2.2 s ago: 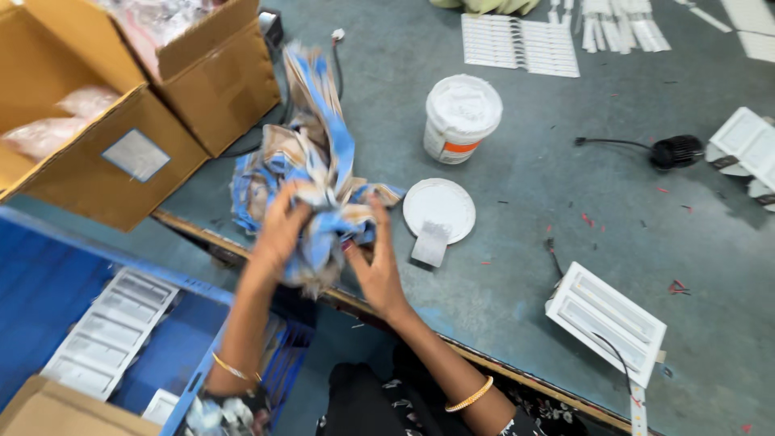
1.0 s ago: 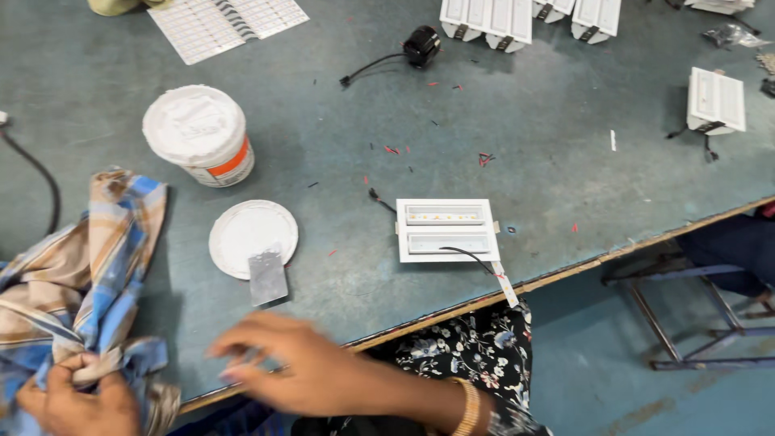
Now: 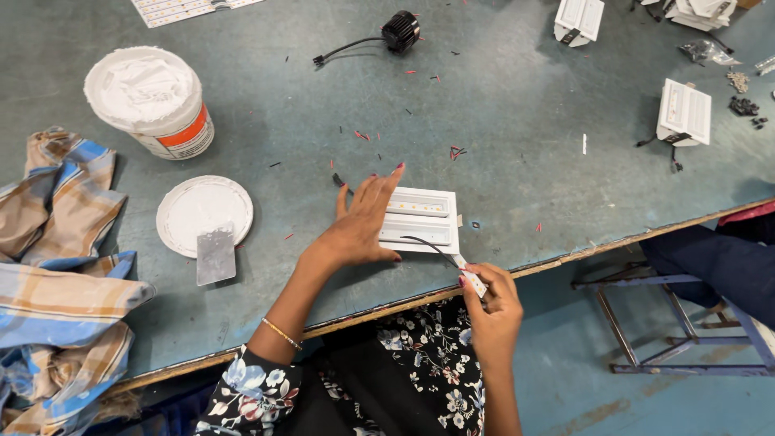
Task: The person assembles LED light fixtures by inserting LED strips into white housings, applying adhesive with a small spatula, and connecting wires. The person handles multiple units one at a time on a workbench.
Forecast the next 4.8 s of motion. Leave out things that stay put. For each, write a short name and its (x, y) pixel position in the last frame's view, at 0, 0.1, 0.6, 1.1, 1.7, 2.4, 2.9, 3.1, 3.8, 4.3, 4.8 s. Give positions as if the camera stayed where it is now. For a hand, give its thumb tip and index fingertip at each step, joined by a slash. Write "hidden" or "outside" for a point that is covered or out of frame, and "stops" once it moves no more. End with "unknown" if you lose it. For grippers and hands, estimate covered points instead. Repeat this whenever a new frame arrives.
white light fixture housing: (409, 220) (408, 222) (410, 255) (404, 255) (402, 258) (408, 277) (396, 276) (399, 276) (401, 275) (395, 267) (397, 261)
white wired LED strip: (470, 275) (471, 273) (456, 283) (463, 281) (463, 293) (448, 308) (441, 304) (432, 294) (420, 290) (422, 291) (408, 290)
left hand: (398, 263)/(398, 171) (395, 260)/(398, 173) (412, 291)/(413, 255) (401, 313)/(400, 215) (400, 299)/(399, 218) (408, 323)/(410, 241) (400, 319)/(395, 236) (400, 322)/(402, 237) (406, 324)/(396, 235) (398, 313)/(387, 227) (399, 304)/(388, 222)
right hand: (466, 281)/(470, 267) (473, 282)/(473, 266) (485, 277)/(472, 271) (489, 275)/(486, 279) (425, 287)/(428, 271) (423, 310)/(426, 293) (450, 314)/(445, 300) (446, 305)/(444, 291) (437, 304)/(432, 282) (445, 285)/(433, 276) (431, 293)/(428, 271)

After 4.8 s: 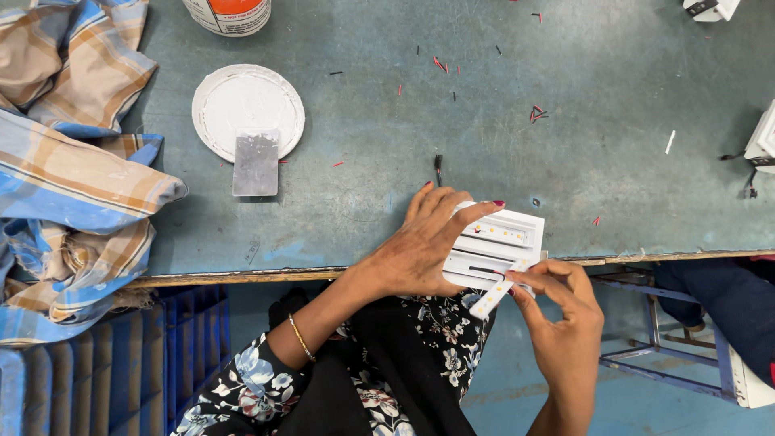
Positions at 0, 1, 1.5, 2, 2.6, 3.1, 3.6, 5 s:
white light fixture housing: (489, 249) (490, 265) (484, 262) (479, 257) (478, 253) (477, 257) (483, 258) (483, 254)
white wired LED strip: (501, 288) (497, 287) (490, 278) (482, 270) (480, 262) (480, 269) (483, 270) (491, 222)
left hand: (470, 291)/(494, 204) (465, 306)/(498, 228) (462, 303)/(489, 226) (454, 297)/(484, 221) (454, 300)/(480, 216) (460, 304)/(463, 262) (466, 292)/(472, 296) (497, 219)/(501, 205)
right hand: (511, 289)/(515, 267) (512, 293)/(503, 279) (499, 290)/(491, 271) (485, 277)/(486, 264) (486, 273)/(485, 260) (490, 278)/(489, 264) (499, 276)/(499, 263) (518, 224)/(514, 219)

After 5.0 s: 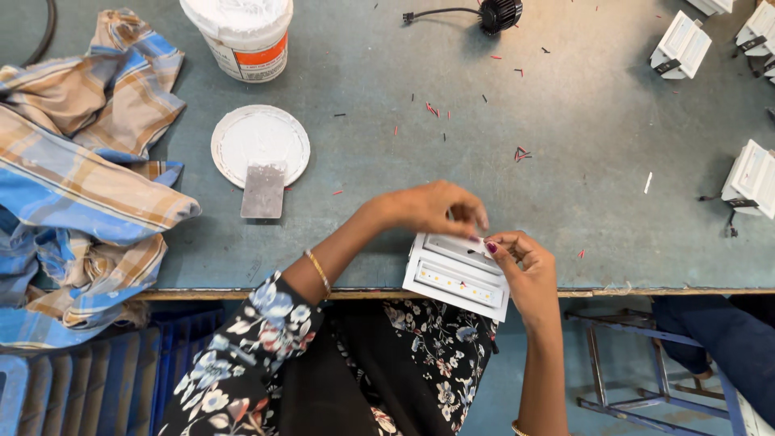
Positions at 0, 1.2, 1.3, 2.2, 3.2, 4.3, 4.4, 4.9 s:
white light fixture housing: (459, 274) (454, 236) (454, 235) (450, 230) hidden hidden hidden (432, 240)
white wired LED strip: (466, 243) (466, 211) (463, 210) (465, 209) hidden hidden hidden (444, 220)
flat metal spatula: (263, 191) (263, 191) (263, 191) (264, 161) outside outside outside (443, 116)
left hand: (470, 240)/(475, 228) (449, 213)/(454, 201) (449, 214)/(454, 201) (444, 209)/(459, 201) (442, 205)/(444, 200) (435, 204)/(441, 198) (433, 204)/(443, 201) (415, 217)/(433, 223)
right hand: (491, 245)/(488, 242) (480, 226)/(506, 166) (472, 184)/(483, 147) (271, 162)/(281, 142) outside outside outside (453, 122)/(463, 96)

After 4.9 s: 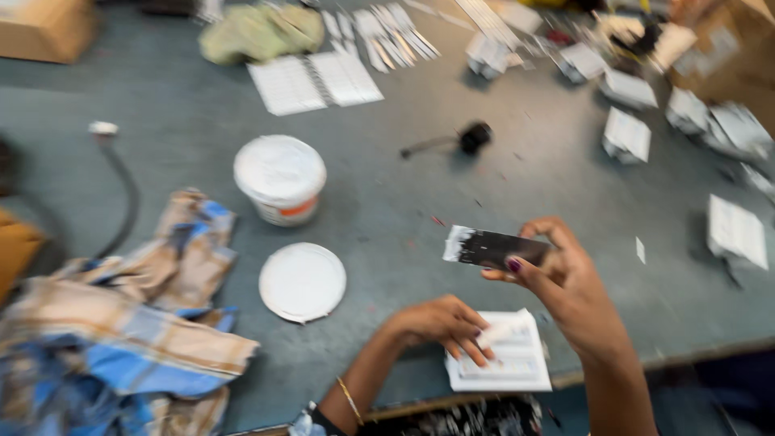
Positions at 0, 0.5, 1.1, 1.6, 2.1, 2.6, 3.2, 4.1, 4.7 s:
flat metal spatula: (494, 249) (540, 352) (514, 337) (519, 331) (519, 331) (521, 334) (528, 329) (541, 329) (539, 331)
right hand: (516, 263)/(514, 238) (554, 374)/(548, 351) (542, 370)/(524, 344) (553, 356)/(533, 335) (555, 357)/(532, 334) (560, 357)/(535, 335) (564, 352)/(540, 330) (576, 352)/(553, 331) (574, 354)/(552, 333)

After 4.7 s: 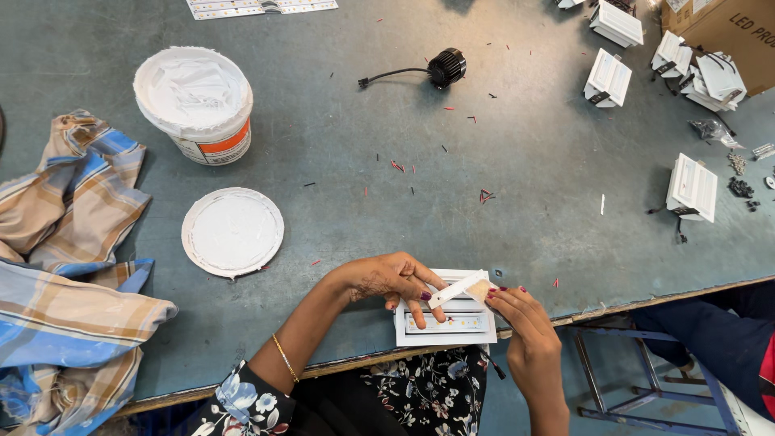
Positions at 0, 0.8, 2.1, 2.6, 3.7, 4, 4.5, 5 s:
flat metal spatula: (483, 292) (459, 300) (450, 312) (447, 308) (485, 282) (488, 293) (457, 301) (521, 276)
right hand: (515, 316)/(495, 295) (493, 332)/(471, 307) (487, 343)/(463, 318) (484, 336)/(461, 313) (515, 309)/(497, 287) (518, 322)/(500, 299) (487, 339)/(466, 309) (530, 274)/(537, 258)

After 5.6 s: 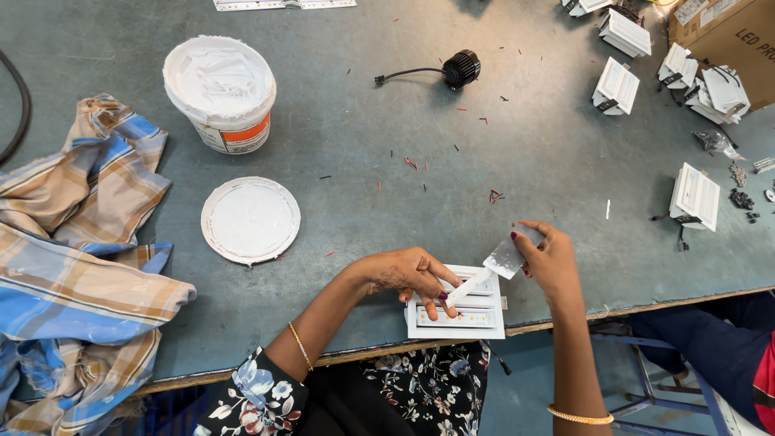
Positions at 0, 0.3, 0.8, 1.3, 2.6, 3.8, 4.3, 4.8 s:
white light fixture housing: (454, 302) (453, 304) (455, 306) (454, 312) (465, 325) (462, 323) stops
white wired LED strip: (470, 285) (469, 287) (469, 286) (463, 290) (480, 302) (466, 299) stops
flat metal spatula: (512, 252) (503, 265) (485, 233) (317, 221) (310, 246) stops
left hand: (438, 293)/(458, 284) (438, 295)/(457, 286) (441, 295)/(459, 285) (438, 286)/(455, 277) (447, 323)/(459, 291) (427, 300)/(436, 256) (435, 304)/(435, 291) (432, 302)/(428, 300)
right hand: (516, 236)/(516, 225) (505, 246)/(500, 235) (505, 232)/(518, 215) (330, 215)/(336, 196) (516, 283)/(505, 287) (505, 302)/(499, 296) (502, 299)/(500, 296) (498, 298)/(498, 293)

